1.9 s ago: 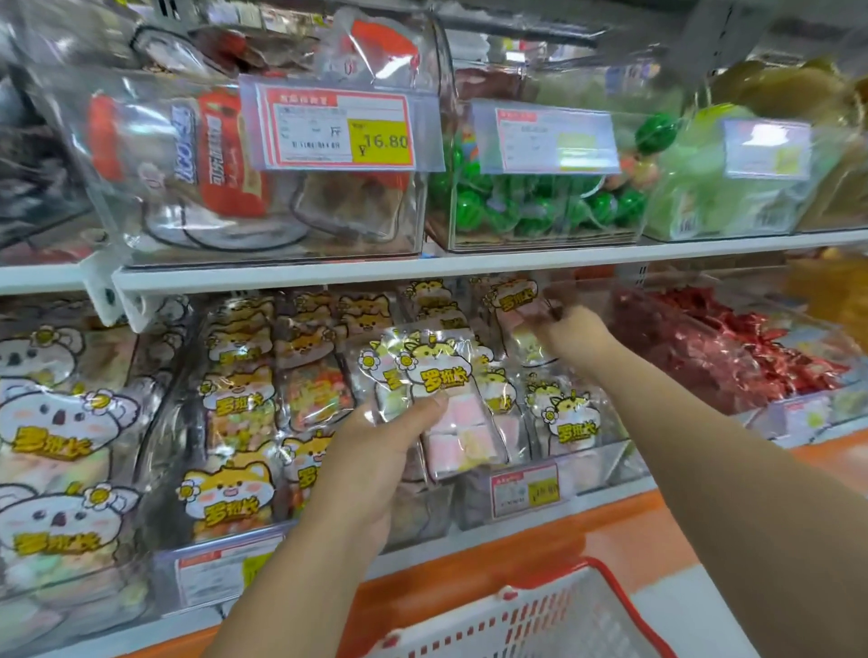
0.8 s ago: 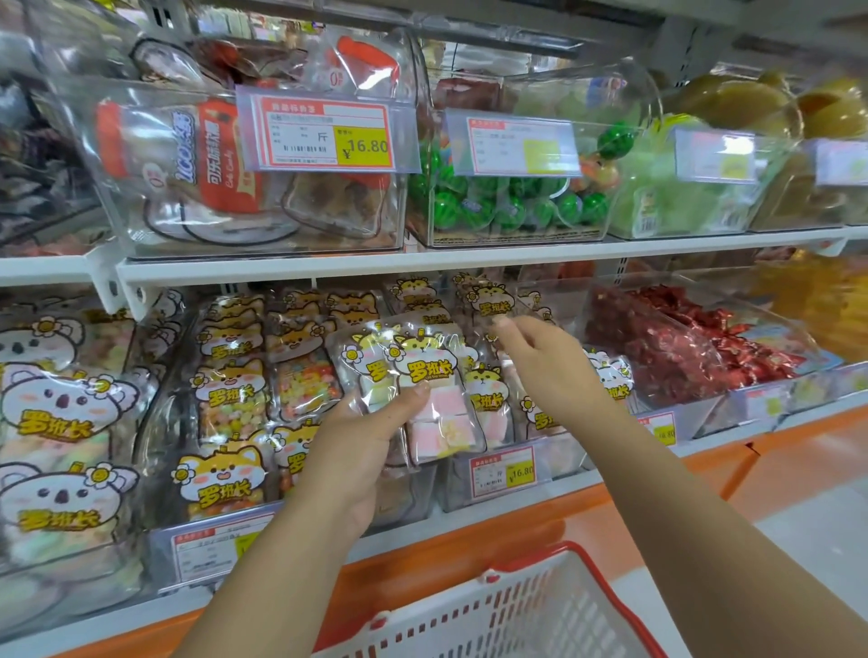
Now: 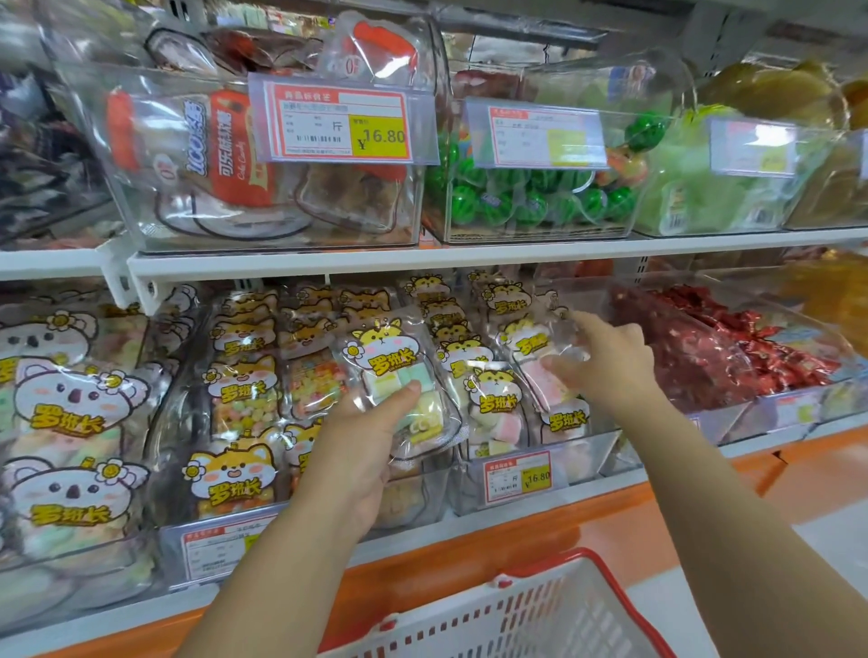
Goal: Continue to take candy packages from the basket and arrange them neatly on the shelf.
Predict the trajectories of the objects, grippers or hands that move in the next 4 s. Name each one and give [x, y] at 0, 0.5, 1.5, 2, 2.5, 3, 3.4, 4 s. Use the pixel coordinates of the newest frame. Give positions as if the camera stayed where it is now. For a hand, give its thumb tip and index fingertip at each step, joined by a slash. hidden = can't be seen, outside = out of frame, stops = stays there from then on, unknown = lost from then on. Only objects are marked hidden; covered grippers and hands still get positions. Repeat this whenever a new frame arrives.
green and yellow marshmallow pack: [401, 387] [407, 389] [490, 348] [579, 341] [565, 334] [549, 326] [551, 317] [542, 332]
left hand: [418, 375]/[397, 360] [426, 381]/[403, 366] [518, 324]/[508, 337] [506, 323]/[497, 330] [514, 304]/[507, 305] [519, 276]/[510, 294] [504, 305]/[507, 285] [502, 290]/[503, 282]
right hand: [542, 356]/[565, 317] [518, 391]/[553, 330] [536, 339]/[528, 362] [587, 347]/[609, 324] [574, 337]/[594, 299] [561, 335]/[581, 304] [563, 323]/[592, 290] [547, 351]/[537, 315]

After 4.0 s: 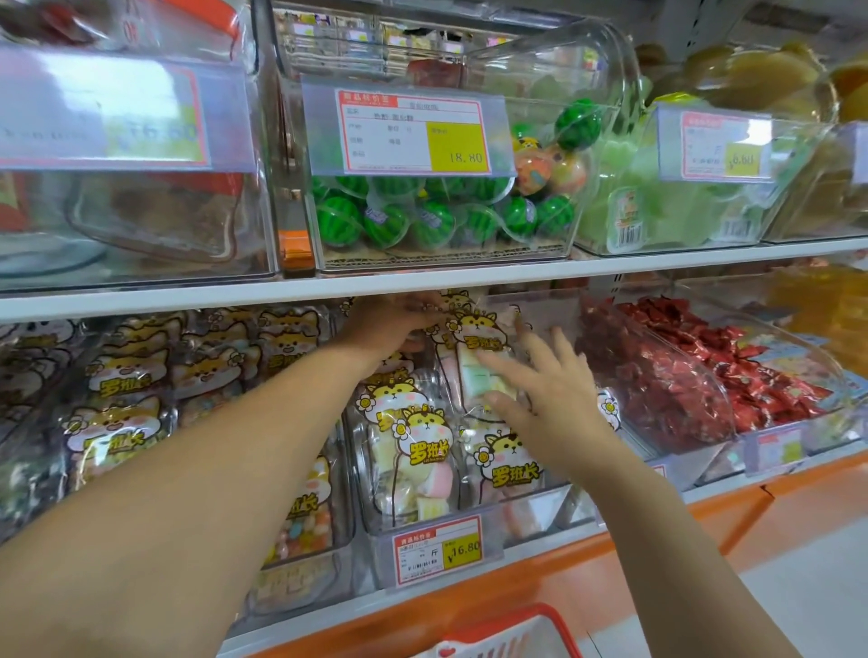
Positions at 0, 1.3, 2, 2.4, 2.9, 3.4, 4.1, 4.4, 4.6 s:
green marshmallow pack with yellow cartoon label: hidden outside outside outside outside outside [494, 472] [480, 480] [499, 465]
pastel marshmallow pack with yellow cartoon label: hidden hidden outside outside outside outside [368, 455] [411, 463] [439, 484]
left hand: [442, 312]/[442, 303] outside outside outside outside outside/[360, 624] [384, 433]/[367, 406] [444, 450]/[414, 368] [452, 446]/[437, 342]
right hand: [487, 386]/[478, 342] outside outside outside outside outside/[471, 607] [521, 467]/[547, 432] [503, 461]/[507, 343] [512, 463]/[509, 379]

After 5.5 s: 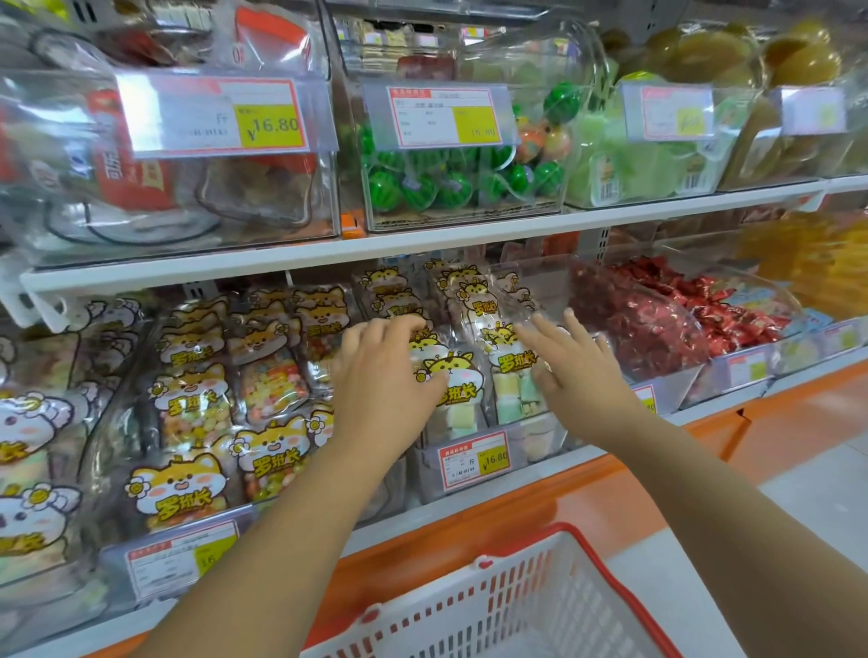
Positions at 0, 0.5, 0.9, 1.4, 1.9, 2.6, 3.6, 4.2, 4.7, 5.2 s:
left hand: [442, 364]/[423, 316] [424, 356]/[433, 362] [426, 335]/[422, 342] [425, 358]/[419, 357] [410, 330]/[403, 329] [455, 363]/[454, 320] [469, 307]/[459, 314] [468, 399]/[451, 350] [467, 329]/[458, 292] [450, 300]/[446, 278]
right hand: [541, 359]/[516, 317] [509, 380]/[502, 355] [458, 382]/[467, 319] [467, 401]/[471, 378] [463, 407]/[461, 377] [514, 382]/[498, 363] [508, 385]/[496, 344] [502, 397]/[492, 357] [489, 330]/[482, 301] [477, 308]/[468, 288]

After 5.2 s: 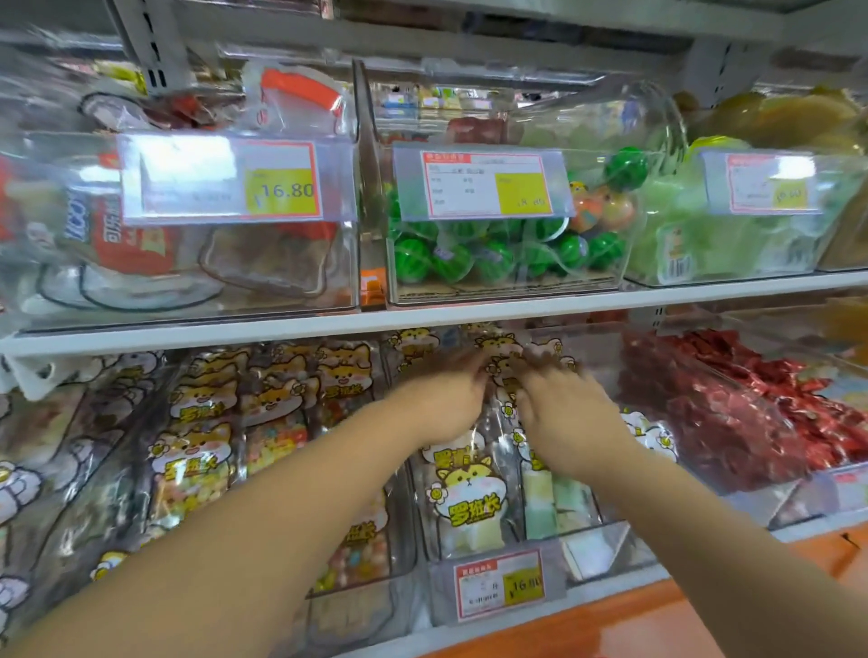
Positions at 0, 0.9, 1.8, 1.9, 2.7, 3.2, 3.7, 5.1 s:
left hand: [483, 372]/[481, 345] [450, 382]/[443, 360] [405, 445]/[400, 394] [329, 485]/[335, 418] [170, 559]/[201, 472] outside/[26, 553] [164, 577]/[188, 486] [279, 428]/[267, 388]
right hand: [514, 385]/[504, 358] [474, 361]/[466, 334] [478, 457]/[469, 418] [499, 445]/[486, 398] [353, 524]/[321, 470] [165, 574]/[195, 578] [264, 467]/[262, 432] [282, 400]/[303, 354]

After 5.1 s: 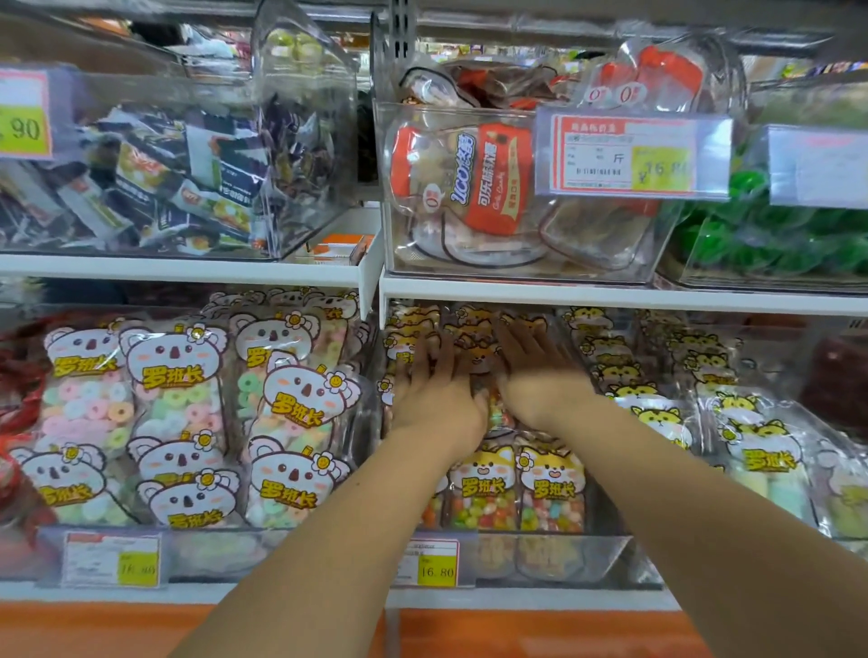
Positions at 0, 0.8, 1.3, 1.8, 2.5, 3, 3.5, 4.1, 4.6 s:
left hand: [483, 382]/[464, 345] [469, 378]/[456, 335] [456, 461]/[455, 362] [124, 466]/[96, 385] [157, 437]/[148, 358] [185, 424]/[176, 350] [162, 422]/[142, 348] [147, 460]/[112, 367] [177, 483]/[170, 453]
right hand: [493, 358]/[493, 319] [469, 350]/[468, 322] [479, 386]/[468, 360] [314, 404]/[360, 363] [320, 319]/[319, 347] [314, 326]/[324, 338] [317, 384]/[328, 387] [287, 386]/[324, 376] [289, 477]/[305, 450]

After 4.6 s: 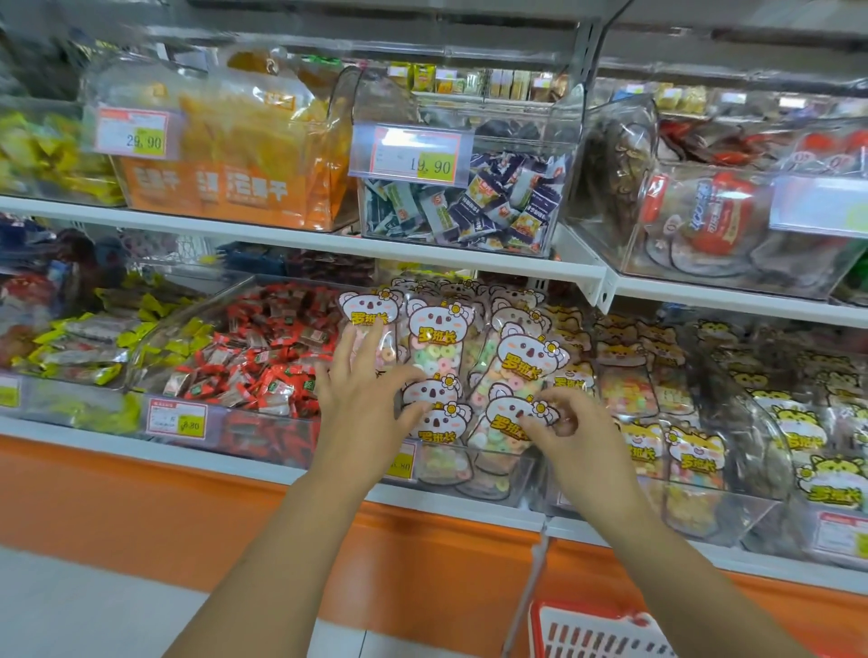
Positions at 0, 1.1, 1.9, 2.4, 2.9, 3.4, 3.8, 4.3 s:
koala ring candy pack: [521, 369] [521, 369] [521, 369] [501, 360] [511, 362] [510, 364] [511, 365] [504, 362]
left hand: [427, 409]/[425, 388] [349, 367]/[349, 344] [437, 369]/[436, 336] [476, 402]/[480, 364] [474, 409]/[482, 363] [475, 401]/[478, 355] [480, 401]/[480, 352] [485, 395]/[480, 352]
right hand: [522, 413]/[532, 396] [423, 417]/[444, 388] [542, 386]/[551, 374] [527, 351]/[529, 358] [539, 359]/[545, 350] [531, 358]/[567, 319] [538, 373]/[561, 327] [520, 347]/[542, 319]

